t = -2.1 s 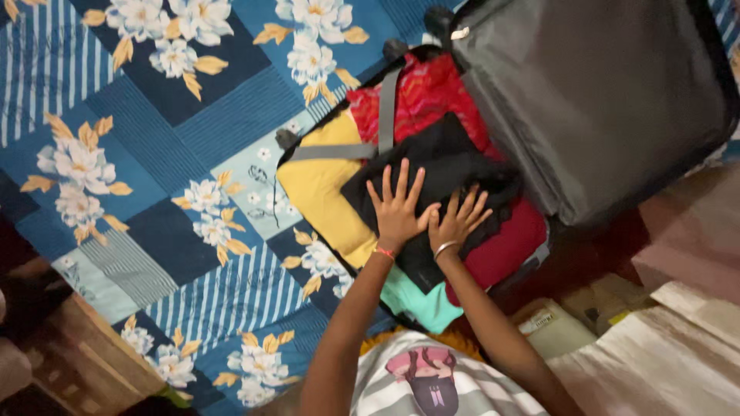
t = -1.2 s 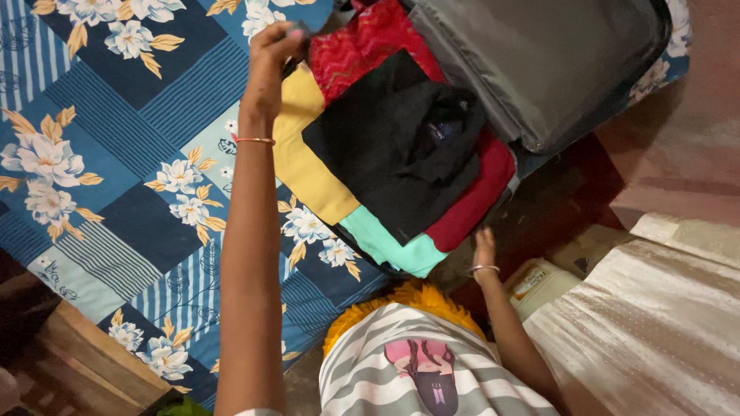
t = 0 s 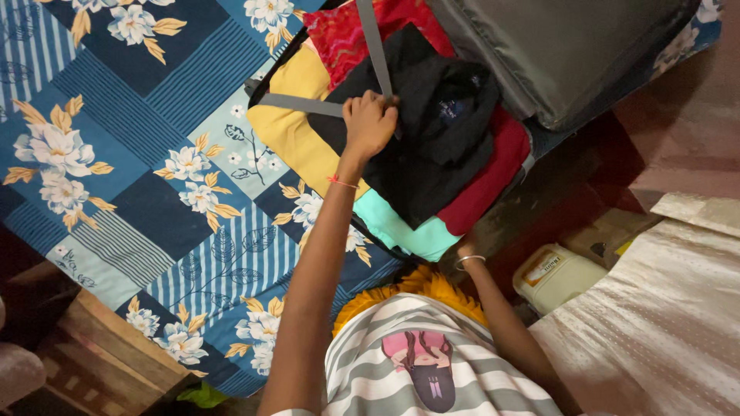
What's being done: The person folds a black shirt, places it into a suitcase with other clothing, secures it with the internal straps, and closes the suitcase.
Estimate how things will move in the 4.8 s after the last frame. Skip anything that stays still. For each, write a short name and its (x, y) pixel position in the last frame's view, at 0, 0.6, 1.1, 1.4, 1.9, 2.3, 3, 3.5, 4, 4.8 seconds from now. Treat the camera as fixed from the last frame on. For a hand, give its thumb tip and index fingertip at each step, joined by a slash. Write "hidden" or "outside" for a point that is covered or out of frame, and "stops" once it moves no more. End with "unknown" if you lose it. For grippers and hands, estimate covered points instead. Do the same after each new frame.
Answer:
grey buckle strap: (379, 106) (368, 112) (377, 114) (373, 108) (372, 107) (370, 108) (368, 112) (400, 111) stops
grey buckle strap: (526, 165) (506, 240) (451, 187) (439, 188) (480, 180) (476, 197) (452, 179) (448, 141) (424, 145) (423, 147)
left hand: (391, 107)/(390, 101) (378, 113)/(385, 101) (387, 121)/(392, 95) (378, 127)/(388, 97) (378, 128)/(388, 98) (378, 127)/(387, 97) (369, 134)/(378, 94) (399, 111)/(408, 85) (391, 109)/(402, 88) (391, 108)/(402, 90)
right hand: (454, 214)/(460, 204) (473, 250)/(482, 253) (438, 216)/(430, 206) (415, 183)/(433, 179) (484, 192)/(494, 176) (491, 196)/(484, 188) (449, 194)/(460, 172) (459, 125)/(446, 136) (429, 127)/(414, 127) (427, 135)/(416, 139)

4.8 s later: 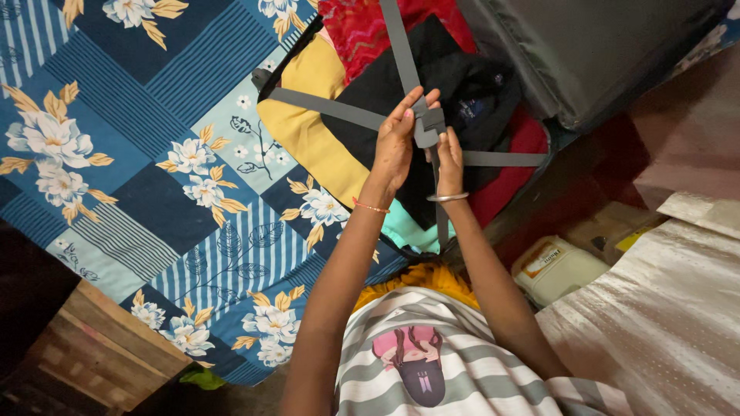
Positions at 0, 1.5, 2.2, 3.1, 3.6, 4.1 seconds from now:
grey buckle strap: (414, 109) (394, 113) stops
left hand: (411, 108)/(421, 88) (421, 143)/(397, 105) (381, 146)/(340, 138) (365, 150)/(323, 143) (426, 165)/(388, 135) (421, 165)/(391, 136)
right hand: (443, 135)/(431, 137) (405, 182)/(427, 142) (464, 137)/(489, 108) (444, 111)/(462, 69) (419, 143)/(419, 93) (418, 139)/(421, 92)

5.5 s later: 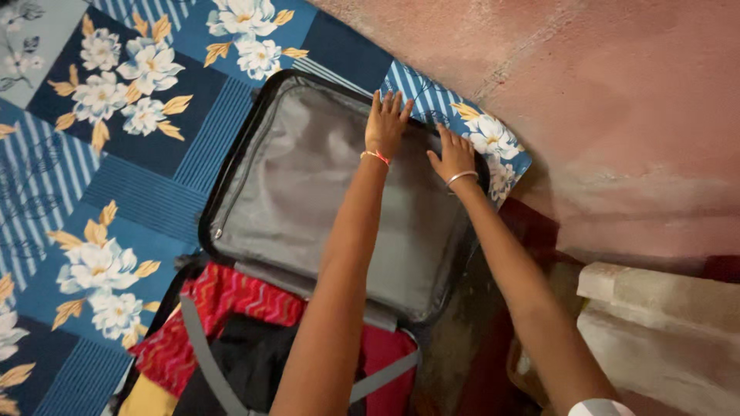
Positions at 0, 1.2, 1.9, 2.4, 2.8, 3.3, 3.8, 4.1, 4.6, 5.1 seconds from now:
turquoise suitcase: (318, 272) (289, 406) (274, 385) outside (268, 401) outside outside outside (297, 373) (310, 370)
left hand: (399, 122)/(402, 100) (341, 273)/(316, 249) outside/(231, 396) outside outside/(241, 406) outside outside outside (208, 243)/(218, 233) (220, 241)/(231, 226)
right hand: (427, 152)/(439, 123) (446, 333)/(456, 291) outside/(319, 415) outside outside outside outside/(331, 415) (404, 358)/(435, 335) (450, 338)/(432, 318) (447, 328)/(427, 314)

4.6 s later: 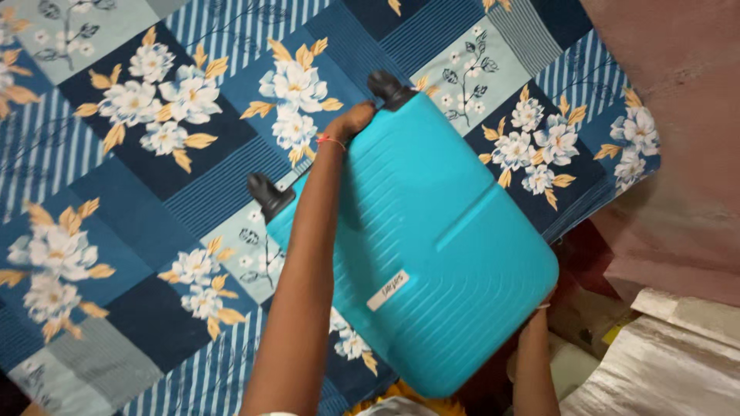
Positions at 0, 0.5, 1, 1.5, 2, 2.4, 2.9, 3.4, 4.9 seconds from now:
turquoise suitcase: (416, 243) (426, 249) (420, 236) (420, 222) (414, 206) (414, 212) (418, 217) (414, 221) (411, 231)
left hand: (384, 107)/(385, 107) (385, 114)/(394, 107) (302, 176)/(310, 174) (268, 205)/(275, 195) (324, 276)/(323, 266) (347, 295)/(356, 294) (320, 262)/(336, 269) (314, 276)/(322, 267) (396, 247)/(374, 216)
right hand: (557, 267)/(538, 252) (556, 260)/(534, 247) (519, 323)/(503, 303) (472, 358)/(460, 335) (432, 348)/(412, 332) (396, 325)/(379, 311) (347, 296)/(337, 290) (340, 300)/(331, 293) (400, 256)/(417, 222)

